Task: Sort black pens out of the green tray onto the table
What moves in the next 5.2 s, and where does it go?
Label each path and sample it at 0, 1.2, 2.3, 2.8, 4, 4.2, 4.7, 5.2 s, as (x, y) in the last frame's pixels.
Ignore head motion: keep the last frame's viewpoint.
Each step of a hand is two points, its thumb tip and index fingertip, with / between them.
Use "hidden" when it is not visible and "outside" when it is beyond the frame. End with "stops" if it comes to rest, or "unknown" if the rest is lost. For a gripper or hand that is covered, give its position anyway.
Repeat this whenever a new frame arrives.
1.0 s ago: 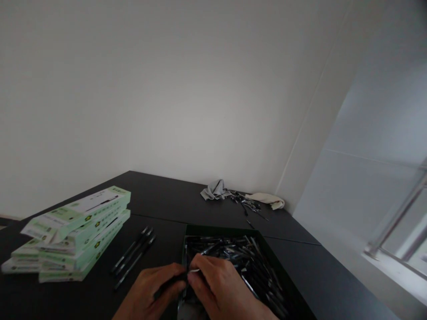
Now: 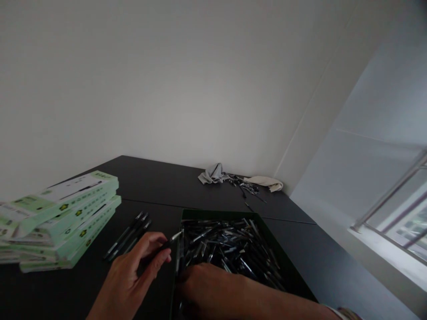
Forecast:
black capped pen: (159, 250) (179, 279) (123, 227) (118, 235) stops
left hand: (169, 251)/(167, 243) (185, 284)/(188, 282) (126, 231)/(126, 225) (172, 262)/(180, 243) (173, 260)/(182, 243) (174, 260)/(182, 243) (176, 261)/(185, 244) (177, 266)/(184, 245)
right hand: (184, 313)/(178, 305) (206, 281)/(199, 282) (217, 263)/(210, 269) (219, 276)/(206, 249) (204, 293)/(201, 287) (209, 289)/(205, 286) (207, 261)/(210, 265) (244, 248)/(241, 248)

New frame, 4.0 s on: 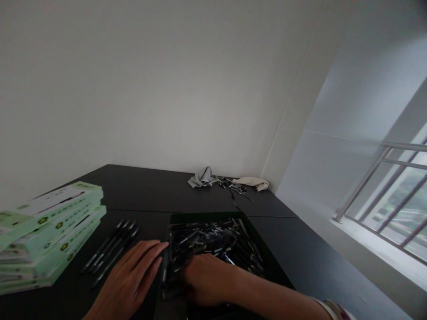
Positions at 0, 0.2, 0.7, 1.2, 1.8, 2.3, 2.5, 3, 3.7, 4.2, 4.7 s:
clear-barrel pen with black grip: hidden hidden hidden hidden hidden hidden hidden hidden hidden (169, 266) (148, 234)
left hand: (159, 263)/(168, 246) (159, 263)/(168, 246) (161, 263)/(170, 246) (163, 268)/(170, 247) (166, 267)/(171, 246) (163, 268)/(170, 246) (164, 268)/(171, 250) (164, 266)/(170, 257) (164, 266)/(170, 253) (168, 276)/(176, 262) (151, 245)/(152, 246)
right hand: (190, 292)/(188, 287) (196, 288)/(192, 286) (190, 259)/(193, 262) (228, 245)/(226, 246) (194, 279)/(188, 271) (196, 263)/(192, 258) (190, 271)/(179, 232) (213, 277)/(201, 268) (189, 247)/(190, 249) (180, 264)/(183, 260) (186, 247)/(185, 244)

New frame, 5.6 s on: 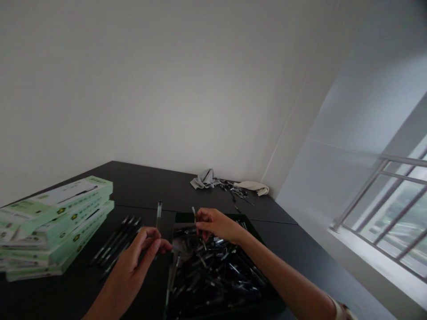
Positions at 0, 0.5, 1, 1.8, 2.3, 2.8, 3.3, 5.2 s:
right hand: (197, 225)/(195, 226) (199, 261)/(191, 246) (213, 241)/(208, 244) (215, 280)/(202, 258) (209, 254)/(206, 228) (229, 292)/(211, 257) (215, 228)/(211, 231) unknown

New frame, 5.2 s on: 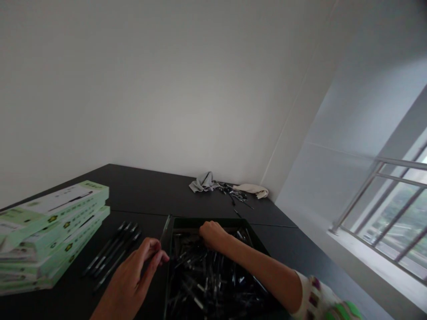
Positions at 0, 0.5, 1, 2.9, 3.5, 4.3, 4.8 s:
clear-barrel pen with black grip: (162, 238) (164, 239) (170, 249) (155, 249) (155, 251) (156, 251) (158, 253)
thin pen refill: hidden (223, 212) (236, 234) (165, 293) (172, 282) (191, 274) hidden
left hand: (162, 255)/(161, 252) (163, 258)/(162, 253) (166, 268)/(169, 261) (152, 249)/(158, 247) (154, 250)/(158, 249) (155, 250)/(157, 248) (159, 252)/(159, 253)

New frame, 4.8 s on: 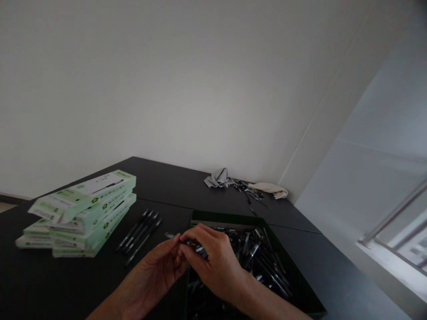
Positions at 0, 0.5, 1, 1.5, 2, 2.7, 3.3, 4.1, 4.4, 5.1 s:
clear-barrel pen with black grip: (182, 240) (193, 240) (173, 232) stops
left hand: (182, 239)/(182, 240) (187, 264)/(192, 241) (177, 247)/(182, 235) (178, 246)/(183, 235) (179, 242)/(181, 236) (181, 237)/(184, 236) (178, 239)/(180, 236) stops
right hand: (184, 247)/(178, 246) (199, 235)/(199, 240) (197, 279)/(192, 262) (223, 260)/(222, 259) (212, 268)/(204, 268) (213, 261)/(210, 256) (217, 252)/(218, 245) (214, 265)/(206, 265) (209, 241)/(203, 225) (232, 268)/(218, 263)

